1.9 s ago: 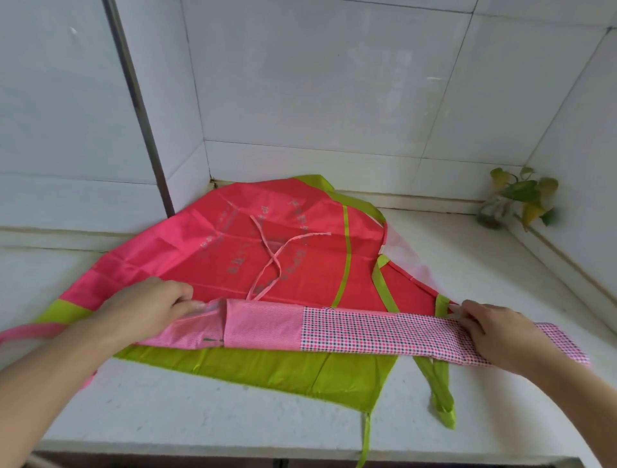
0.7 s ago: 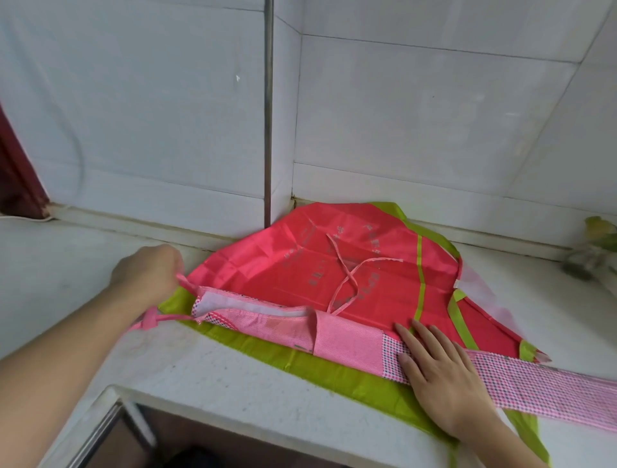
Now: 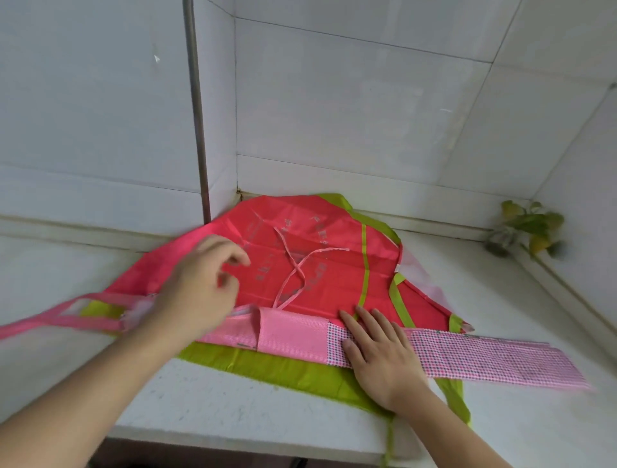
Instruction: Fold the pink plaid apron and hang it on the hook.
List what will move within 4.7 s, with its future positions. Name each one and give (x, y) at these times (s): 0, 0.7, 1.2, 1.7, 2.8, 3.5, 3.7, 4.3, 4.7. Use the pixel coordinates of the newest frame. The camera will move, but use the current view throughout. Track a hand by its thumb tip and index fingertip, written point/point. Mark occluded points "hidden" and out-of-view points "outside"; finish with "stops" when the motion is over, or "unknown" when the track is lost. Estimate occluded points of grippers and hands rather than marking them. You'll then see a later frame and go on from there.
pink plaid apron: (335, 344) (298, 337) (303, 337) (301, 334) (287, 332) (294, 337) (299, 340) (327, 346) (332, 344)
left hand: (219, 281)/(246, 266) (384, 355)/(375, 312) (388, 356)/(378, 312) (387, 356)/(374, 312) (345, 350)/(355, 329) (221, 336)/(233, 341) (204, 314)/(207, 318) (243, 349)/(254, 331) (312, 340)/(289, 326)
right hand: (351, 338)/(344, 304) (486, 348)/(498, 323) (556, 361)/(560, 371) (530, 344)/(529, 332) (368, 368)/(359, 338) (346, 357)/(339, 329) (352, 361)/(344, 333) (345, 370)/(337, 329) (341, 358)/(328, 333)

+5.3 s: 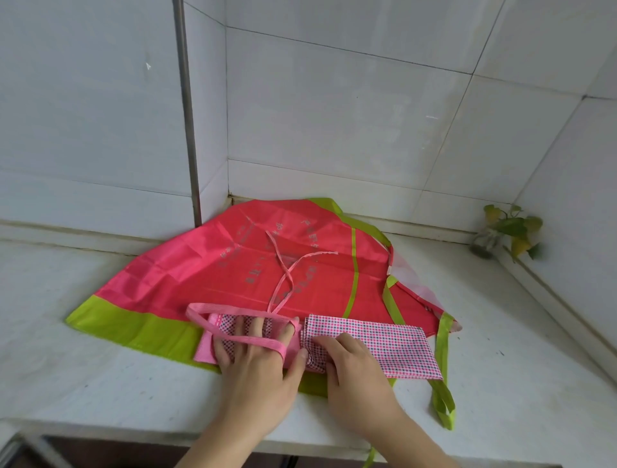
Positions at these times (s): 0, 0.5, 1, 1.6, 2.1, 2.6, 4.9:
pink plaid apron: (318, 340) (302, 344) (282, 342) (285, 346) (302, 338) (317, 337) (266, 339)
left hand: (303, 350)/(296, 320) (131, 300)/(135, 293) (58, 288)/(60, 302) (200, 330)/(200, 300) (312, 361)/(320, 335) (311, 359)/(321, 331) (253, 381)/(253, 367)
right hand: (330, 361)/(311, 334) (332, 368)/(313, 340) (332, 373)/(314, 345) (329, 361)/(309, 343) (396, 342)/(407, 335) (421, 327)/(416, 327) (289, 317)/(285, 299)

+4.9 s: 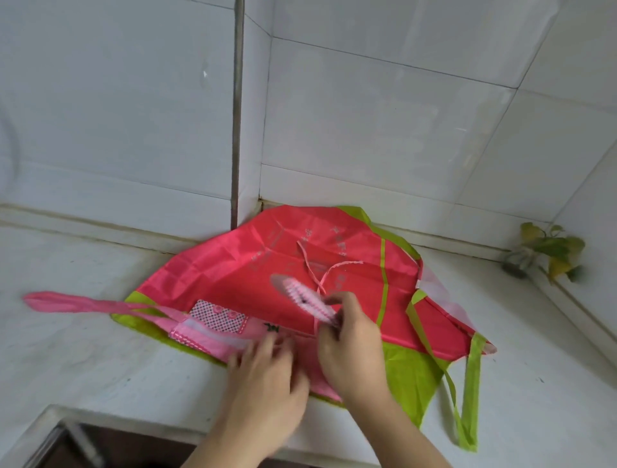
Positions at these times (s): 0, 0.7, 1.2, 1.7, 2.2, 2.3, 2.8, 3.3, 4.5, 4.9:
pink plaid apron: (304, 347) (345, 361) (366, 353) (321, 354) (263, 334) (263, 339) (281, 335) (301, 345) (274, 343) (320, 330)
left hand: (290, 389)/(287, 374) (333, 303)/(331, 308) (368, 416)/(383, 414) (294, 366)/(313, 366) (242, 323)/(229, 324) (231, 330)/(225, 334) (289, 353)/(297, 345) (309, 344)/(326, 345) (257, 359)/(253, 325) (296, 352)/(289, 412)
right hand: (328, 326)/(324, 308) (415, 332)/(416, 312) (418, 330)/(417, 323) (355, 316)/(358, 310) (269, 375)/(266, 342) (294, 358)/(296, 336) (333, 346)/(339, 357) (318, 350)/(323, 334) (277, 357)/(287, 363) (330, 338)/(329, 328)

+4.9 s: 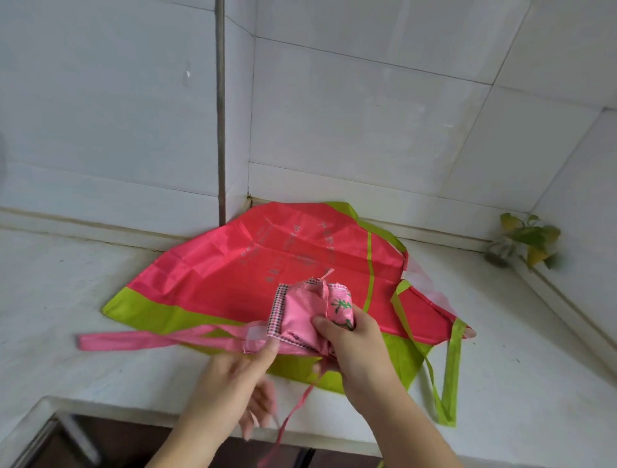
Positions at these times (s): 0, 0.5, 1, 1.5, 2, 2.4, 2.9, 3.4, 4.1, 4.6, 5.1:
pink plaid apron: (304, 317) (330, 337) (357, 352) (381, 383) (364, 409) (365, 396) (375, 383) (372, 367) (347, 326) (336, 321) (329, 348)
left hand: (280, 336)/(275, 393) (322, 349)/(317, 342) (341, 365)/(340, 338) (351, 413)/(344, 404) (385, 379)/(374, 383) (377, 357)/(386, 350) (385, 379)/(369, 361) (362, 390)/(373, 335) (336, 343)/(339, 318) (327, 346)/(347, 332) (337, 371)/(365, 356)
right hand: (314, 324)/(313, 315) (343, 341)/(344, 338) (375, 360)/(371, 347) (409, 381)/(403, 359) (402, 401)/(393, 386) (389, 374)/(385, 357) (399, 365)/(391, 374) (382, 408)/(381, 341) (380, 415)/(373, 445) (389, 437)/(379, 459) outside

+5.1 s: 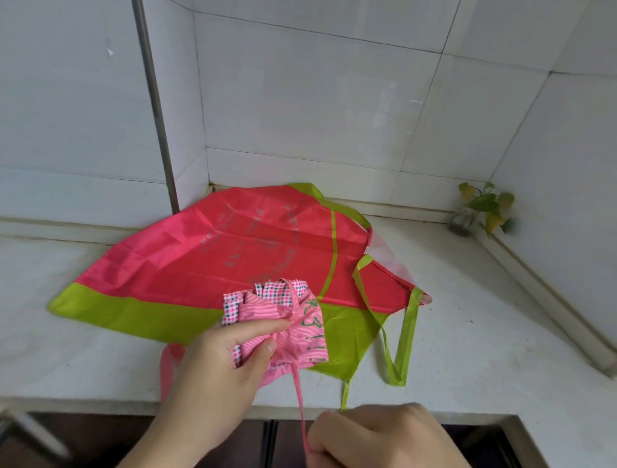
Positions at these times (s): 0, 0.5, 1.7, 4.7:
pink plaid apron: (280, 323) (290, 324) (290, 335) (302, 391)
left hand: (275, 342)/(297, 325) (293, 359)/(306, 345) (284, 344)/(298, 327) unknown
right hand: outside (332, 380)/(281, 350) (304, 412)/(295, 410) (328, 393)/(348, 413)

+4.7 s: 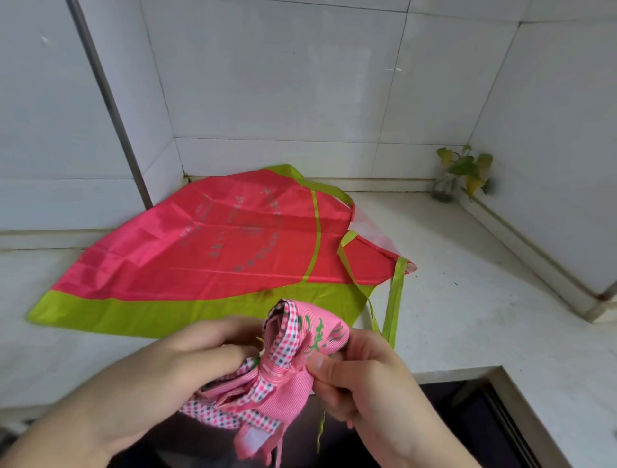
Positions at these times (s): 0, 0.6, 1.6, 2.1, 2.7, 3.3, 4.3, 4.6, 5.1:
pink plaid apron: (280, 367) (280, 389) (261, 358) (310, 415) (337, 427) (309, 366) (296, 364) (300, 374) (284, 343)
right hand: (307, 365)/(326, 382) (291, 379)/(306, 396) (321, 390)/(344, 362) (321, 385)/(323, 398) (298, 349)/(312, 366) (321, 343)/(301, 345) (337, 325)/(310, 320) (329, 314)/(320, 339) (292, 293)/(297, 312)

